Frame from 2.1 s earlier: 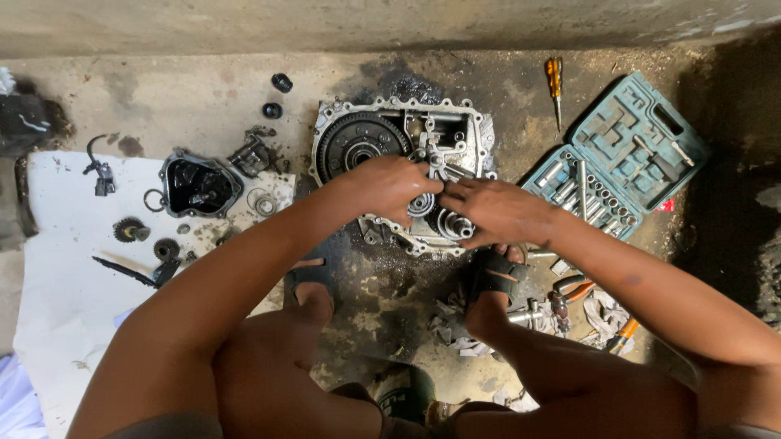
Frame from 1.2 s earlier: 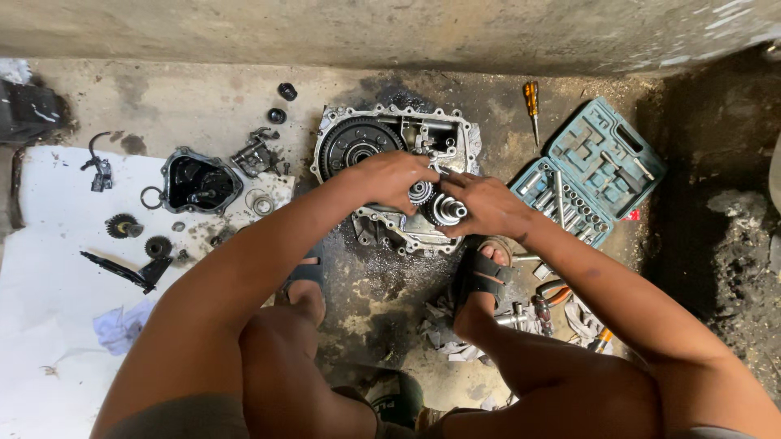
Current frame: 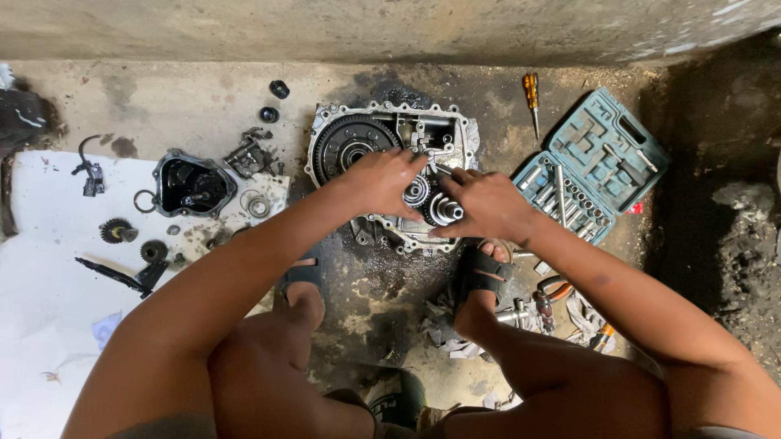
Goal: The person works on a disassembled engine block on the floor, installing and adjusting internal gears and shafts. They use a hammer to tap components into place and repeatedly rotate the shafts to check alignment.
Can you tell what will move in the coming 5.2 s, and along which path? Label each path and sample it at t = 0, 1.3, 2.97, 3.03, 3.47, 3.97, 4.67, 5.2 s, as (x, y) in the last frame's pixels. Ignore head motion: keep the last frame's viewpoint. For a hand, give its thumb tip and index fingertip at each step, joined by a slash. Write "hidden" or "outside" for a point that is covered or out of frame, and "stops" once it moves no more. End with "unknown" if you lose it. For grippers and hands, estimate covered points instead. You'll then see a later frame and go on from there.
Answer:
gear shaft assembly with shift forks: (432, 198) (431, 199) (417, 188) stops

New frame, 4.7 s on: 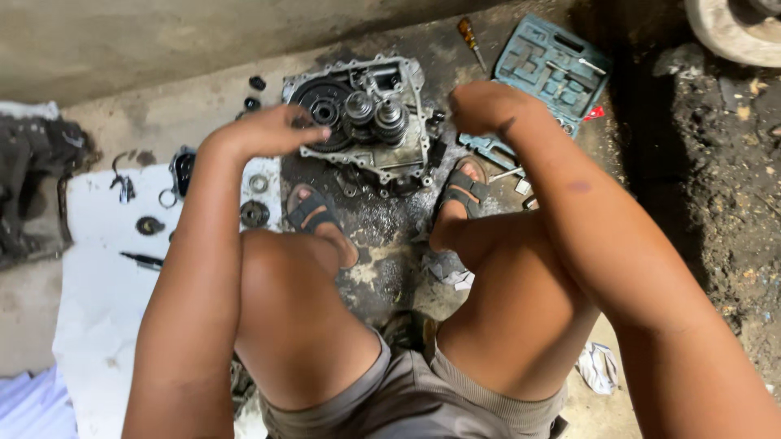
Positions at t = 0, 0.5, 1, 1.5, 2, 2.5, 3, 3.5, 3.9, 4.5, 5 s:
gear shaft assembly with shift forks: (375, 118) (375, 118) (375, 118) (375, 118) (389, 140) (391, 139) (386, 129) (383, 125) (383, 121) (381, 122) (387, 159)
left hand: (329, 134)/(307, 121) (302, 121)/(279, 112) (266, 121)/(289, 92) (343, 130)/(348, 143) (359, 143)/(359, 148) (364, 144)/(367, 149) (366, 148)/(368, 154) (363, 145)/(361, 152) (362, 145)/(363, 153) (360, 147)/(358, 154) (353, 160)/(350, 163)
right hand: (459, 119)/(466, 120) (434, 114)/(440, 110) (455, 128)/(459, 125) (393, 97)/(396, 107) (398, 119)/(403, 132) (394, 116)/(407, 141) (392, 117)/(395, 109) (386, 115)/(381, 103) (387, 110)/(379, 104) (391, 107)/(381, 102) (408, 114)/(396, 112)

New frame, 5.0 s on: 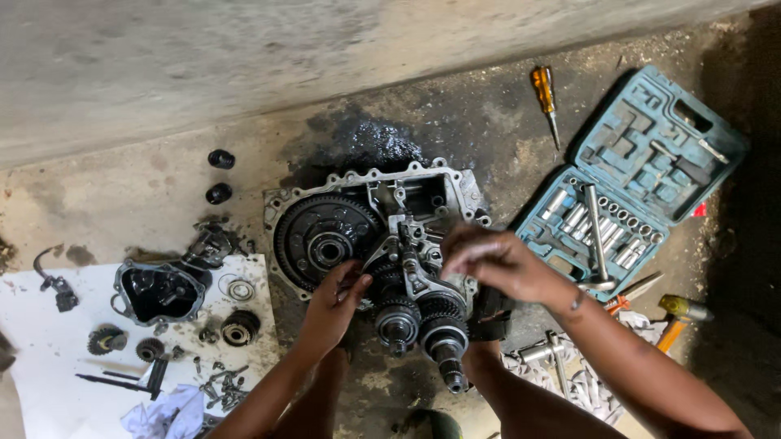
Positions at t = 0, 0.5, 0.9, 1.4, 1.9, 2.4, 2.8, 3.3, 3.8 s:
left hand: (366, 279)/(361, 265) (388, 287)/(383, 269) (382, 281)/(377, 276) (388, 285)/(385, 277) (387, 286)/(384, 276) (387, 282)/(383, 276) (387, 279)/(382, 274) (369, 270)/(369, 270) (344, 244)/(345, 242)
right hand: (454, 267)/(437, 265) (408, 296)/(407, 275) (399, 292)/(405, 279) (403, 290)/(406, 281) (406, 289)/(407, 277) (397, 290)/(408, 276) (396, 288)/(404, 277) (567, 221)/(560, 221) (604, 342)/(610, 342)

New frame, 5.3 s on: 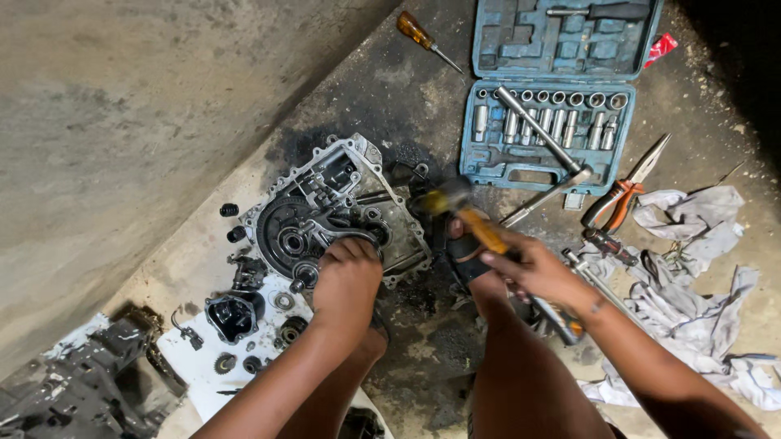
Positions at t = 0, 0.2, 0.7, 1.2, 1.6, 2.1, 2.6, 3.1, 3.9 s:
orange-handled soft-face mallet: (491, 240) (466, 249) (452, 255) (438, 250) (442, 243) (442, 192) (352, 166) (347, 231) (335, 231)
gear shaft assembly with shift forks: (336, 254) (334, 257) (330, 257) (328, 257) (327, 256) (334, 254) (337, 255) (330, 270) (333, 266)
left hand: (346, 267)/(341, 251) (340, 270)/(337, 256) (339, 272)/(338, 258) (339, 272)/(339, 262) (341, 271)/(340, 262) (336, 283)/(338, 272) (354, 284)/(352, 281) (352, 287)/(347, 277) (352, 279)/(347, 257)
right hand: (490, 262)/(487, 235) (460, 268)/(458, 231) (444, 278)/(438, 235) (441, 262)/(432, 224) (443, 263)/(429, 229) (435, 219)/(426, 171) (376, 194)/(342, 160) (380, 227)/(324, 234) (381, 230)/(320, 230)

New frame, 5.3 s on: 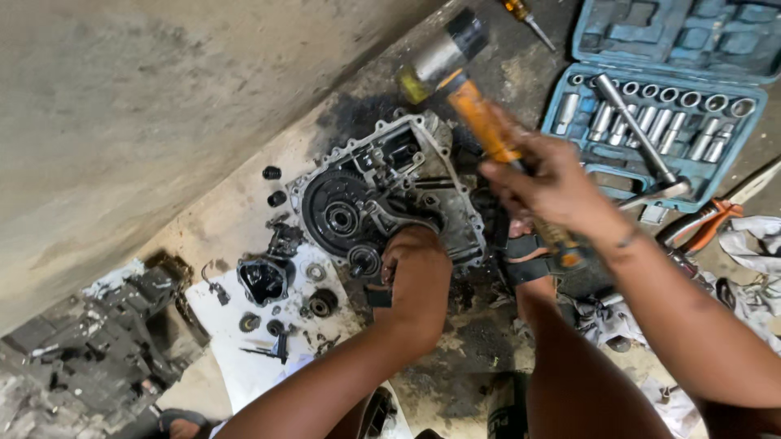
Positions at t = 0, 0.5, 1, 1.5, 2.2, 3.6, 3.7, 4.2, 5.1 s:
orange-handled soft-face mallet: (494, 137) (455, 190) (478, 172) (544, 178) (550, 210) (541, 244) (520, 241) (499, 243) (743, 255)
left hand: (402, 269)/(398, 254) (404, 259)/(396, 236) (325, 200)/(340, 210) (369, 179)/(368, 220) (377, 185)/(366, 213) (377, 257)/(393, 279) (375, 255)/(389, 281) (380, 266)/(386, 285) (411, 258)/(399, 263)
right hand: (480, 177)/(476, 135) (453, 213)/(439, 169) (474, 202)/(469, 152) (530, 199)/(533, 149) (538, 235)/(522, 214) (533, 257)/(525, 242) (508, 253)/(503, 230) (491, 253)/(478, 222) (715, 241)/(709, 241)

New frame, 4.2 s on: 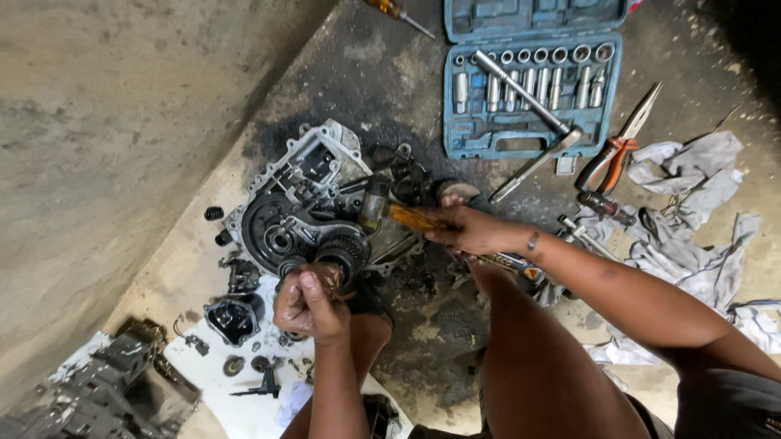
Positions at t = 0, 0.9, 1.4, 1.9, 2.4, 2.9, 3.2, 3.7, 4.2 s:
orange-handled soft-face mallet: (430, 226) (650, 181) (630, 182) stops
left hand: (307, 275)/(322, 292) (340, 261)/(329, 268) (305, 269)/(338, 275) (312, 282)/(346, 294) (315, 270)/(341, 291) (312, 283)/(334, 305) (320, 301)/(339, 311) (297, 244)/(294, 238) (318, 218)/(301, 205)
right hand: (428, 237)/(413, 211) (625, 175)/(623, 177) (431, 242)/(417, 212) (362, 269)/(350, 224) (357, 263)/(348, 226) (361, 264)/(348, 221) (360, 260)/(350, 222) (363, 254)/(346, 222) (367, 255)/(354, 236)

